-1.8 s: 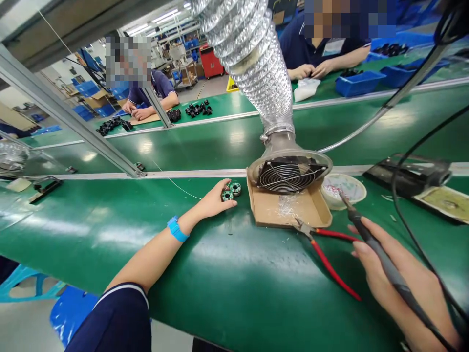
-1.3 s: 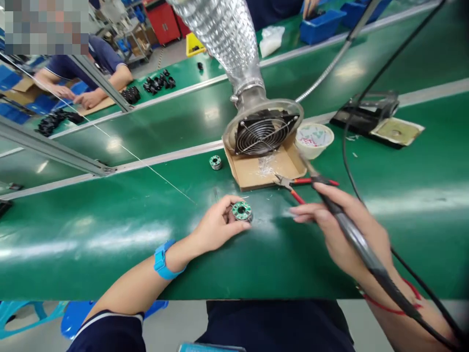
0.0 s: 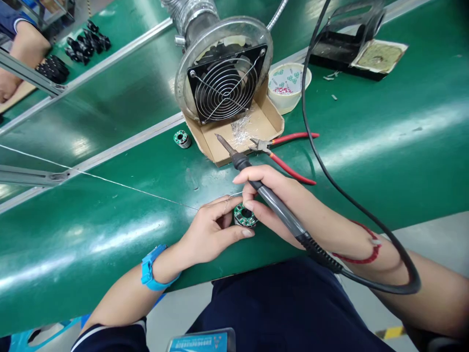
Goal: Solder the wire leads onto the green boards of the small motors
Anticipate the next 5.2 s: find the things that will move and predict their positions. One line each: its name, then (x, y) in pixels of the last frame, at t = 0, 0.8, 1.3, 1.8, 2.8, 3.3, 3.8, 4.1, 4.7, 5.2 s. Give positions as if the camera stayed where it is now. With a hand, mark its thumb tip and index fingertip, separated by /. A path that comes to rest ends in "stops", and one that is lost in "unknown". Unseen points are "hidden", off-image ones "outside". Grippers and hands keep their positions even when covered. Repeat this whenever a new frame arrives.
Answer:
soldering iron: (275, 202) (277, 196) (257, 197) (325, 214) (312, 210) (314, 178) (316, 157) (317, 148) (305, 185) (300, 139)
red-handled cutters: (277, 150) (277, 150) (277, 150) (277, 150) (277, 150) (277, 150) (277, 150) (287, 153) (273, 199) (267, 147)
thin solder wire: (117, 183) (117, 179) (110, 161) (133, 142) (125, 169) (129, 166) (130, 160) (129, 168) (130, 169) (81, 125)
small motor with green board: (245, 216) (246, 212) (242, 189) (239, 192) (236, 193) (236, 193) (237, 194) (231, 195) (231, 200) (150, 126)
left hand: (257, 232)/(254, 196) (257, 229)/(253, 202) (220, 186)/(226, 184) (219, 193)/(223, 202) (234, 200)/(238, 181) (237, 200)/(240, 184) (240, 202)/(242, 183) (242, 202)/(237, 188) (244, 205)/(238, 191) (160, 130)/(157, 124)
right hand: (249, 200)/(235, 184) (248, 199)/(238, 174) (249, 195)/(232, 176) (289, 211)/(287, 196) (283, 209)/(280, 198) unknown

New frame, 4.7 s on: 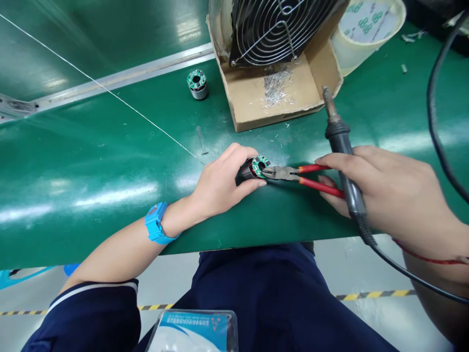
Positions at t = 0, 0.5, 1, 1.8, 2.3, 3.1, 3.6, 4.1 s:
soldering iron: (346, 166) (355, 108) (380, 110) hidden hidden (381, 159) (354, 167) (341, 179)
red-handled cutters: (302, 176) (311, 111) (317, 114) stops
thin solder wire: (121, 100) outside (40, 29) (140, 92) (129, 111) (80, 86) (101, 89) (86, 79)
small motor with green board: (259, 167) (160, 25) (118, 25) (41, 45) stops
small motor with green board: (197, 83) (197, 83) (197, 83) (208, 93) (200, 111) (278, 175) (282, 184) (283, 187)
left hand: (259, 180)/(258, 161) (169, 56)/(164, 46) (163, 63)/(146, 44) (215, 100)/(206, 87) (211, 118)/(199, 101) (283, 196)/(282, 164) (295, 212)/(287, 174) (289, 210)/(286, 175)
right hand: (311, 187)/(318, 165) (301, 131)/(327, 99) (352, 106)/(374, 62) unknown

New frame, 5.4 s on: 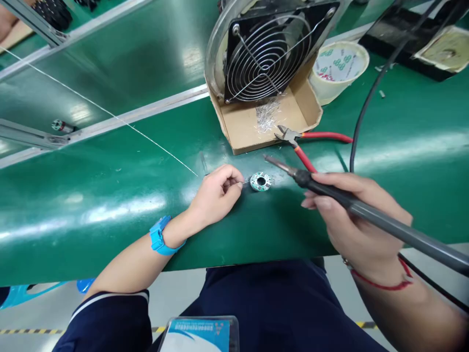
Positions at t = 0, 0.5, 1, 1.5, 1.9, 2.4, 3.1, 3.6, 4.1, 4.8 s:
soldering iron: (359, 208) (350, 220) (358, 213) (368, 128) (345, 138) (329, 170) (347, 128) (361, 133) (337, 124) (335, 132)
red-handled cutters: (300, 143) (300, 143) (300, 143) (300, 143) (304, 143) (295, 189) (304, 145) (299, 146) stops
thin solder wire: (128, 125) (134, 123) (137, 131) (141, 139) (137, 133) (142, 136) (134, 126) (78, 75) (93, 105) (118, 134)
small motor with green board: (260, 182) (260, 182) (261, 181) (261, 181) (257, 183) (256, 187) (260, 187) (177, 100) (152, 83) (53, 98)
left hand: (238, 184)/(240, 187) (235, 185)/(242, 189) (252, 189)/(262, 173) (253, 192)/(259, 167) (256, 193)/(258, 175) (260, 195)/(257, 179) (258, 194)/(265, 172) (190, 118)/(181, 104) (168, 94)/(158, 90) (196, 132)/(190, 126)
right hand: (308, 199)/(313, 175) (309, 212)/(309, 199) (309, 204)/(309, 195) (337, 142)/(350, 104) (298, 172)/(322, 133) (312, 195)/(306, 175) (298, 158)/(321, 126) (336, 128)/(335, 104) (327, 124)/(316, 110) (321, 128)/(313, 107)

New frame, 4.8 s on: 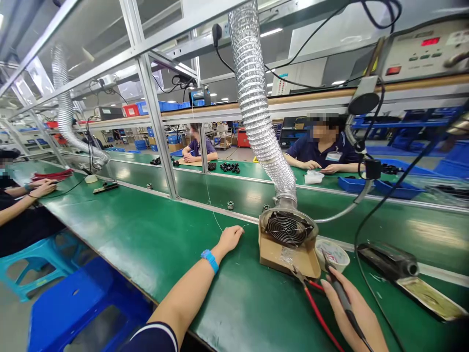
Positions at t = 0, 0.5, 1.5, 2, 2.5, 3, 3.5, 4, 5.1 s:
soldering iron: (341, 295) (345, 294) hidden hidden (369, 300) (368, 308) (343, 308) (315, 299) (293, 299)
thin solder wire: (213, 210) (215, 205) (218, 196) (229, 197) (235, 188) (217, 204) (218, 209) (229, 215) (225, 214)
small motor with green board: hidden (261, 207) (248, 199) (264, 209) (263, 209) (245, 226) (266, 246) (286, 263) (278, 261)
small motor with green board: hidden hidden hidden (272, 215) (268, 211) (252, 228) stops

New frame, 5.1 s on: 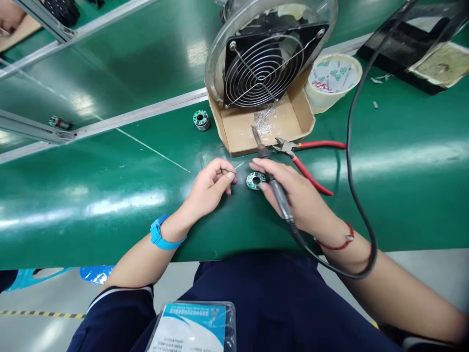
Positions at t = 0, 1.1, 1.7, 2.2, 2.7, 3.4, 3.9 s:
soldering iron: (277, 191) (337, 197) (344, 169) (350, 149) (331, 174) (329, 140) (334, 144)
red-handled cutters: (298, 153) (298, 153) (298, 153) (298, 153) (300, 184) (295, 144) (312, 147)
thin solder wire: (128, 136) (145, 144) (143, 139) (144, 141) (147, 143) (127, 122) (98, 92)
small motor with green board: (256, 181) (244, 184) (241, 184) (249, 185) (242, 187) (235, 171) (165, 77)
left hand: (233, 173)/(232, 175) (249, 186)/(243, 197) (248, 190)/(257, 173) (253, 191)/(260, 174) (263, 197)/(256, 177) (248, 181)/(238, 160) (175, 86)/(168, 79)
right hand: (263, 185)/(250, 163) (311, 194)/(305, 185) unknown

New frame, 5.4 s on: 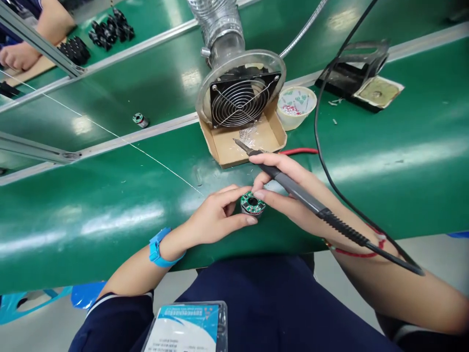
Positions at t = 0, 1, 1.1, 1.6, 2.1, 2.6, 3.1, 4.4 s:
soldering iron: (293, 188) (286, 202) (279, 205) (284, 205) (292, 201) (276, 207) (296, 205) (286, 201)
thin solder wire: (136, 148) (143, 158) (145, 154) (148, 165) (146, 165) (150, 157) (155, 168) (148, 166)
left hand: (263, 222)/(262, 194) (259, 225)/(259, 206) (258, 224)/(255, 207) (257, 226)/(262, 205) (258, 229)/(263, 204) (258, 225)/(258, 202) (259, 231)/(266, 205) (256, 228)/(263, 202)
right hand: (255, 191)/(250, 162) (257, 197)/(245, 177) (258, 198)/(242, 182) (260, 197)/(249, 179) (258, 199)/(250, 174) (257, 200)/(240, 184) (259, 200)/(253, 176) (257, 197)/(248, 174)

